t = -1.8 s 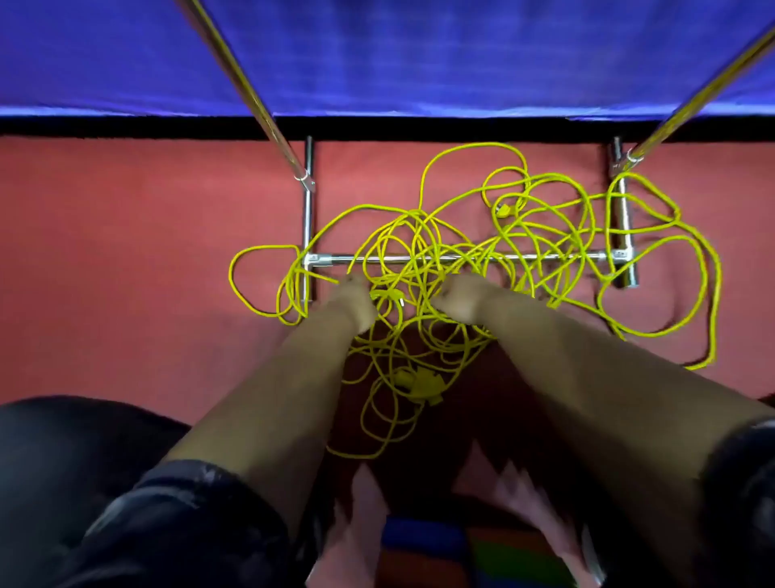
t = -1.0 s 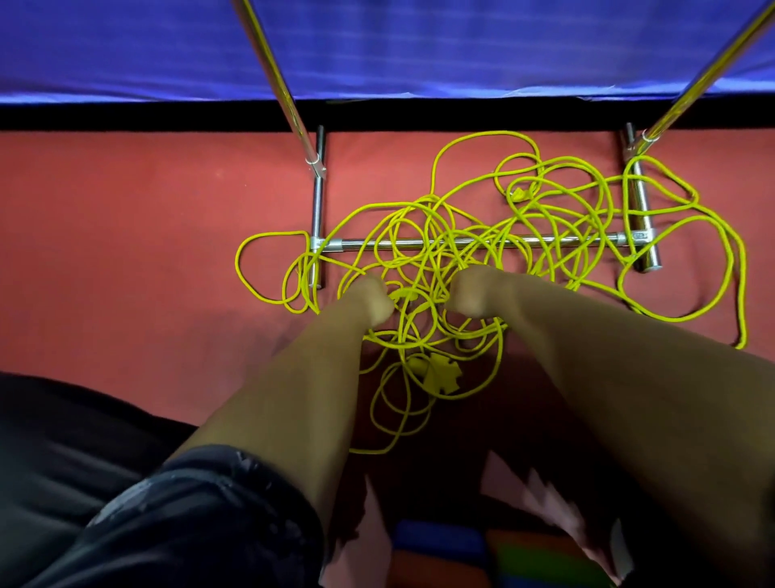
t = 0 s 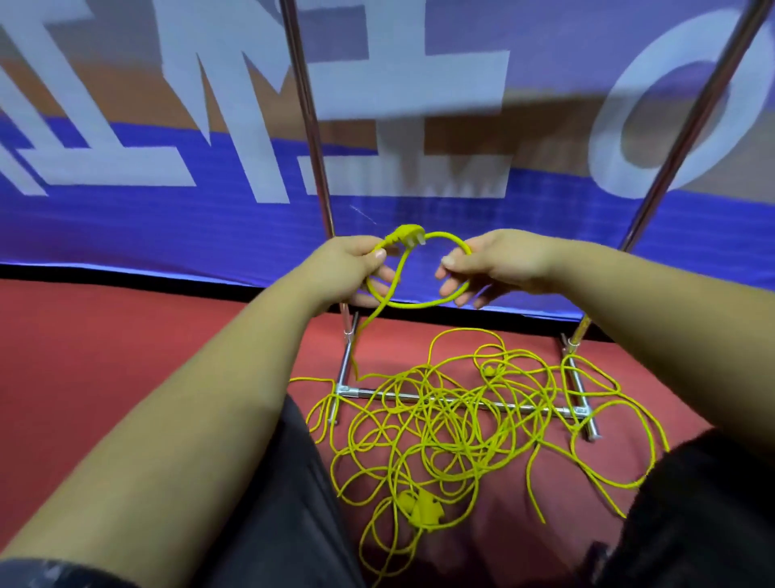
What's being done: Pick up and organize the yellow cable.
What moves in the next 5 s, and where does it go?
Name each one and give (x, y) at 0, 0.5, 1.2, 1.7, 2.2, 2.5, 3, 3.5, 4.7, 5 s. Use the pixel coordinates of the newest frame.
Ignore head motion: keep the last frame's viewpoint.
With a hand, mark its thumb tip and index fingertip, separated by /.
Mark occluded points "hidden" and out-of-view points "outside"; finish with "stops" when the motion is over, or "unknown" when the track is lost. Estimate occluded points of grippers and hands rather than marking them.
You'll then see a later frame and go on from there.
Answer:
yellow extension cable: (448, 418) (449, 421) (442, 416) (456, 407) (456, 398) (455, 399) (456, 400) (451, 400) (453, 391) (454, 402)
left hand: (378, 252)/(393, 254) (423, 233)/(440, 228) (422, 324)/(406, 338) (439, 290)/(451, 286) (395, 313)/(393, 320) (370, 224)/(367, 217) (378, 221)/(381, 246) (370, 232)/(385, 232) (433, 354)/(449, 350) (418, 300)/(412, 306)
right hand: (447, 260)/(442, 276) (460, 255)/(488, 225) (460, 233)/(451, 232) (497, 275)/(486, 286) (507, 197)/(504, 222) (480, 229)/(465, 241) (513, 240)/(500, 250) (465, 292)/(455, 292) (464, 216)/(463, 228) (513, 261)/(513, 265)

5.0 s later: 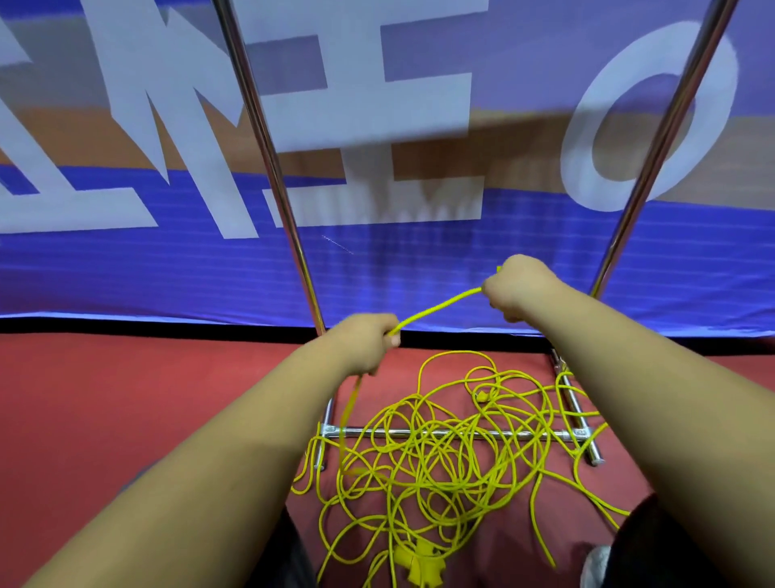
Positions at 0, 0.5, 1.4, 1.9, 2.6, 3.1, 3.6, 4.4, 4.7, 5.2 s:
yellow extension cable: (443, 451) (444, 445) (445, 434) (445, 432) (450, 429) (445, 433) (445, 440) (437, 442) (444, 443) (448, 444)
left hand: (397, 337)/(391, 345) (406, 302)/(414, 293) (373, 313)/(391, 306) (400, 313)/(401, 310) (393, 289)/(378, 298) (343, 300)/(349, 315) (344, 300)/(327, 313) (340, 295)/(368, 287) (405, 359)/(400, 342) (451, 326)/(444, 329)
right hand: (494, 289)/(495, 293) (436, 327)/(435, 352) (436, 291)/(429, 313) (429, 291)/(432, 310) (445, 270)/(452, 298) (460, 218)/(462, 243) (525, 194)/(507, 208) (482, 261)/(487, 278) (506, 247)/(510, 263) (474, 253)/(478, 268)

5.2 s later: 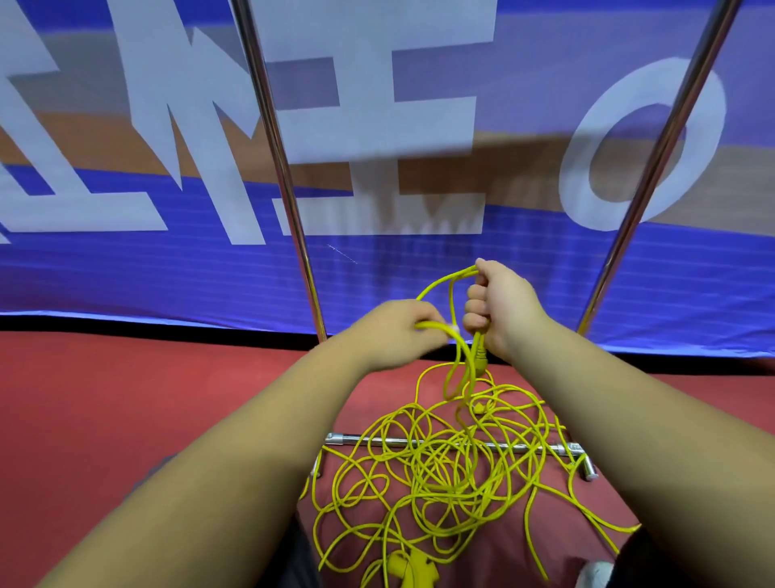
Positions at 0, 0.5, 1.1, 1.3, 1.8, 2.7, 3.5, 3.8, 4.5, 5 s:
yellow extension cable: (446, 449) (437, 446) (435, 448) (434, 444) (441, 449) (443, 438) (447, 429) (446, 432) (440, 437) (435, 438)
left hand: (452, 334)/(444, 337) (385, 280)/(401, 288) (357, 354)/(372, 362) (368, 344)/(366, 353) (420, 341)/(429, 295) (360, 313)/(353, 317) (375, 289)/(372, 312) (394, 283)/(397, 294) (393, 308)/(379, 303) (372, 272)/(387, 288)
right hand: (475, 266)/(479, 280) (437, 291)/(436, 305) (443, 269)/(442, 288) (458, 250)/(455, 271) (430, 286)/(456, 313) (469, 238)/(455, 257) (539, 180)/(519, 190) (493, 219)/(481, 230) (481, 261)/(472, 273) (442, 294)/(434, 310)

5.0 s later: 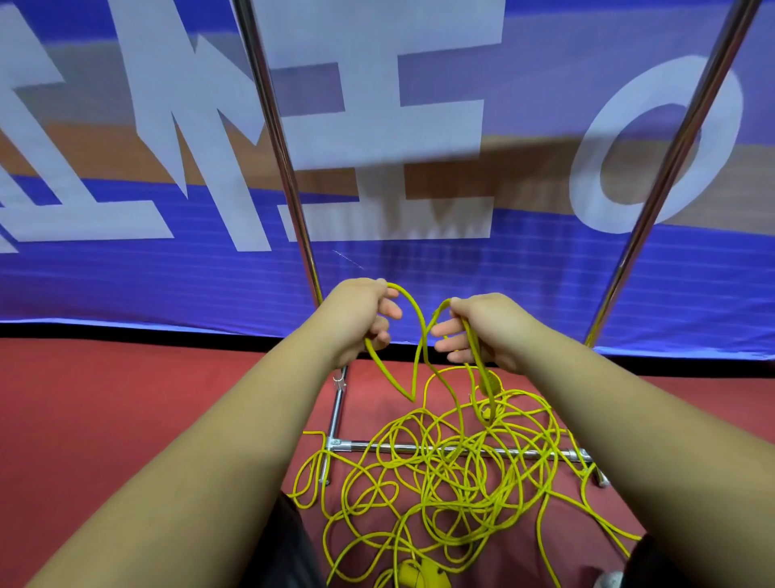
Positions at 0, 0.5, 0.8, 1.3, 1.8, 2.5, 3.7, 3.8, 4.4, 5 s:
yellow extension cable: (448, 451) (448, 449) (448, 445) (455, 438) (462, 436) (465, 438) (450, 446) (452, 445) (451, 447) (446, 440)
left hand: (381, 282)/(396, 297) (430, 341)/(447, 338) (400, 333)/(397, 296) (397, 280)/(385, 299) (420, 318)/(413, 328) (370, 310)/(373, 328) (445, 393)/(441, 393) (434, 376)/(421, 381) (391, 330)/(398, 331) (416, 308)/(396, 303)
right hand: (452, 303)/(444, 319) (445, 296)/(438, 310) (452, 281)/(433, 295) (469, 279)/(444, 292) (488, 234)/(475, 256) (553, 191)/(529, 206) (442, 292)/(446, 288) (448, 293)/(453, 293) (474, 286)/(474, 301) (418, 288)/(419, 323)

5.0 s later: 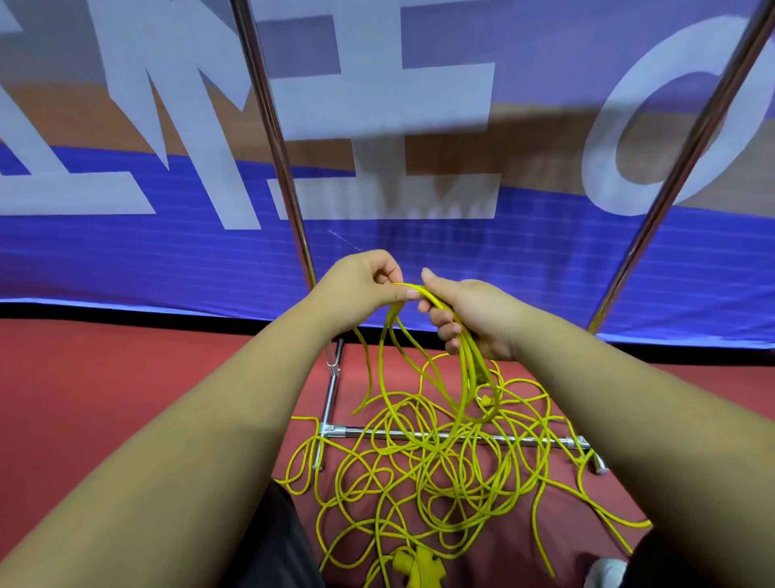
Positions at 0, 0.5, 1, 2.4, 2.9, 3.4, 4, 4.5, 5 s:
left hand: (417, 293)/(395, 287) (372, 290)/(352, 294) (324, 326)/(311, 354) (378, 309)/(392, 306) (390, 316)/(399, 322) (393, 351)/(410, 349) (371, 327)/(367, 335) (384, 338)/(378, 334) (385, 340)/(396, 315)
right hand: (421, 271)/(420, 309) (457, 247)/(473, 271) (552, 200)/(560, 221) (468, 264)/(471, 278) (442, 284)/(445, 292) (434, 311)/(426, 322) (415, 311)/(414, 337) (406, 306)/(414, 323) (418, 305)/(420, 325)

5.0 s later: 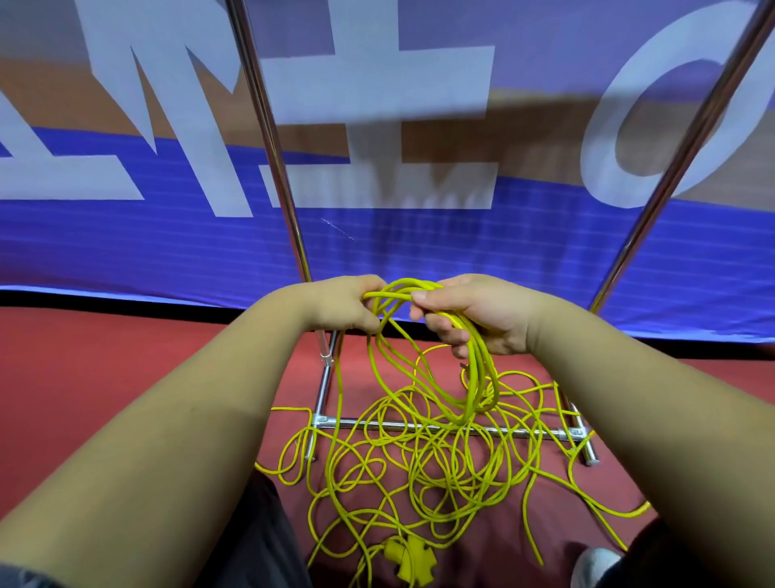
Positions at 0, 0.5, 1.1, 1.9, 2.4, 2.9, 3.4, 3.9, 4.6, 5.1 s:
yellow extension cable: (443, 424) (445, 424) (447, 423) (454, 425) (452, 432) (450, 438) (446, 435) (446, 436) (447, 440) (444, 434)
left hand: (378, 332)/(389, 307) (390, 310)/(404, 294) (384, 312)/(400, 306) (365, 334)/(352, 363) (378, 318)/(384, 309) (382, 281)/(393, 267) (385, 282)/(365, 255) (426, 355)/(422, 372) (368, 367)/(388, 371) (403, 303)/(403, 295)
right hand: (412, 295)/(413, 316) (419, 281)/(430, 302) (435, 279)/(441, 309) (533, 200)/(530, 228) (520, 225)/(515, 251) (454, 276)/(463, 286) (425, 284)/(447, 279) (466, 256)/(471, 266) (481, 274)/(487, 284) (423, 319)/(422, 328)

